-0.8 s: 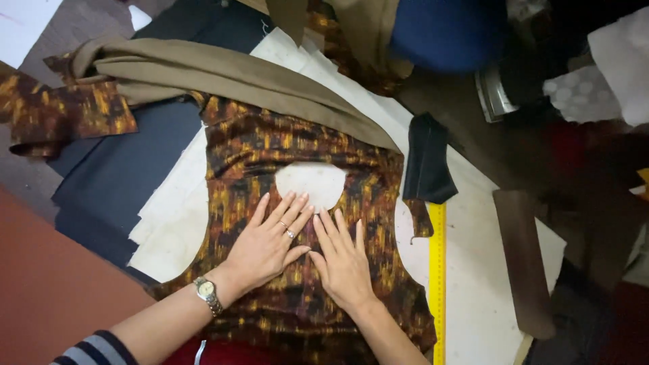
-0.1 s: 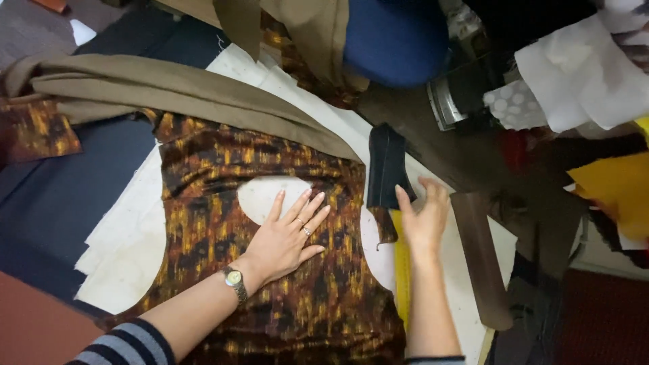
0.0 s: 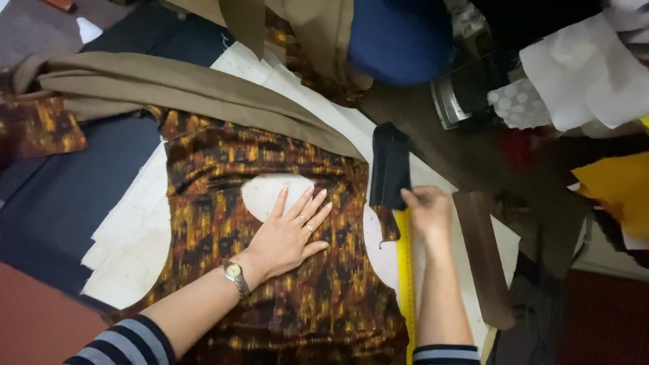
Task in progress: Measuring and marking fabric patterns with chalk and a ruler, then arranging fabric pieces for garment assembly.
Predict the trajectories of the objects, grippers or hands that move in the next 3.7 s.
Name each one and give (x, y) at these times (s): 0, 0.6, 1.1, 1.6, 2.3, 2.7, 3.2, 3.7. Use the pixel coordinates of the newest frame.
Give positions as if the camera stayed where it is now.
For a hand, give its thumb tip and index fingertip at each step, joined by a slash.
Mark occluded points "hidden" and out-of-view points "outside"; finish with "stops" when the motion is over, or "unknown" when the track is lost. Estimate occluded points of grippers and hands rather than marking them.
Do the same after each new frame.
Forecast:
black V-shaped fabric facing piece: (390, 169) (266, 340) (265, 267) (301, 255) (287, 273) (283, 279) stops
left hand: (329, 246)/(334, 205) (301, 320)/(277, 320) (258, 265)/(269, 238) (273, 288)/(279, 257) (257, 244)/(267, 222) (249, 252)/(248, 219) (239, 243)/(246, 221) (235, 244)/(240, 221)
right hand: (400, 192)/(411, 192) (309, 279)/(304, 258) (339, 263)/(270, 271) (334, 244)/(352, 217) (309, 294)/(301, 281) (308, 309)/(298, 299) (325, 249)/(322, 248) (324, 224)/(325, 222)

